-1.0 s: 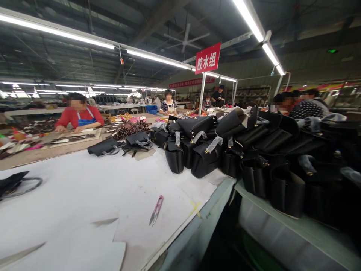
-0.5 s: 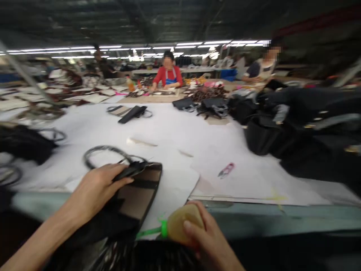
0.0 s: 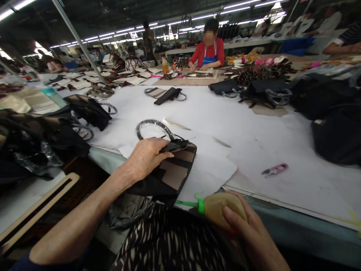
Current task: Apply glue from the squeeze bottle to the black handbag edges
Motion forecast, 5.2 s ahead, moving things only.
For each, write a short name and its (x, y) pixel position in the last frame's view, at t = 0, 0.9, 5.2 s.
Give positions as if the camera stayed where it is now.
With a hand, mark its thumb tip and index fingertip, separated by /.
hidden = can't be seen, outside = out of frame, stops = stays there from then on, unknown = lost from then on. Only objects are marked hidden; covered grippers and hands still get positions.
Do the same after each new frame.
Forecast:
black handbag with plastic-wrapped handles: (165, 175) (166, 173) (173, 149)
glue squeeze bottle with green nozzle: (221, 209) (226, 197) (208, 108)
left hand: (171, 154)/(165, 154) (171, 155)/(168, 154) (185, 177)/(184, 177)
right hand: (224, 203)/(224, 197) (227, 194)/(232, 184) (209, 110)/(202, 108)

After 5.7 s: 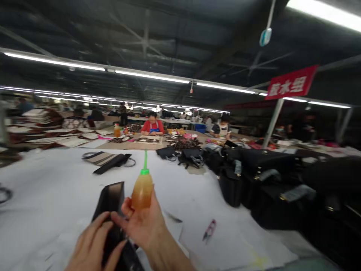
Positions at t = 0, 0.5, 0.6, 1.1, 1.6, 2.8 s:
black handbag with plastic-wrapped handles: (111, 239) (106, 235) (96, 254) (131, 226) (127, 244) (121, 246)
glue squeeze bottle with green nozzle: (143, 190) (170, 198) (181, 202) (202, 199) (170, 177) (170, 182)
right hand: (157, 188)/(140, 193) (179, 194)/(170, 201) (185, 198)/(179, 203) (198, 206)/(191, 199) (175, 174)/(168, 176) (175, 178)/(167, 178)

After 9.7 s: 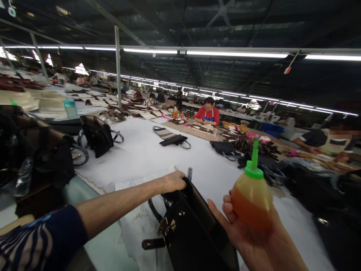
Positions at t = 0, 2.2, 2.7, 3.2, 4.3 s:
black handbag with plastic-wrapped handles: (195, 230) hidden outside outside outside
glue squeeze bottle with green nozzle: (252, 198) outside outside outside outside
right hand: (253, 193)/(240, 190) outside/(311, 246) outside/(289, 242) outside/(285, 257) outside/(281, 262)

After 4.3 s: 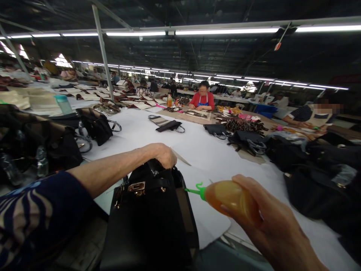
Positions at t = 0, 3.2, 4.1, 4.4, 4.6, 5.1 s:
black handbag with plastic-wrapped handles: (151, 218) (161, 176) (160, 181) (158, 186) (157, 188) (155, 191)
glue squeeze bottle with green nozzle: (229, 199) (211, 192) (208, 196) (209, 198) stops
left hand: (167, 180)/(162, 176) (182, 177)/(172, 173) (175, 188)/(167, 184) (171, 192)/(164, 187) (166, 201)/(162, 190) (163, 206)/(160, 188)
right hand: (231, 205)/(232, 181) (213, 191)/(216, 187) (209, 194)/(213, 188) (209, 196)/(214, 191) (211, 197)/(215, 191) (208, 198)/(213, 191)

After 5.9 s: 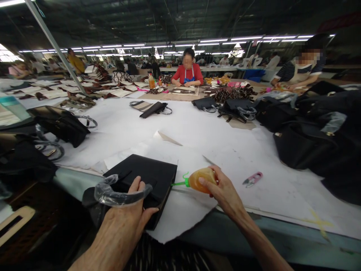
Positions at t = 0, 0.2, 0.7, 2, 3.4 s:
glue squeeze bottle with green nozzle: (201, 180) (201, 181) (200, 186) (203, 207) (204, 216)
right hand: (201, 178)/(204, 172) (201, 179)/(203, 175) (200, 184)/(202, 180) (203, 200)/(203, 203) (204, 208)/(203, 212)

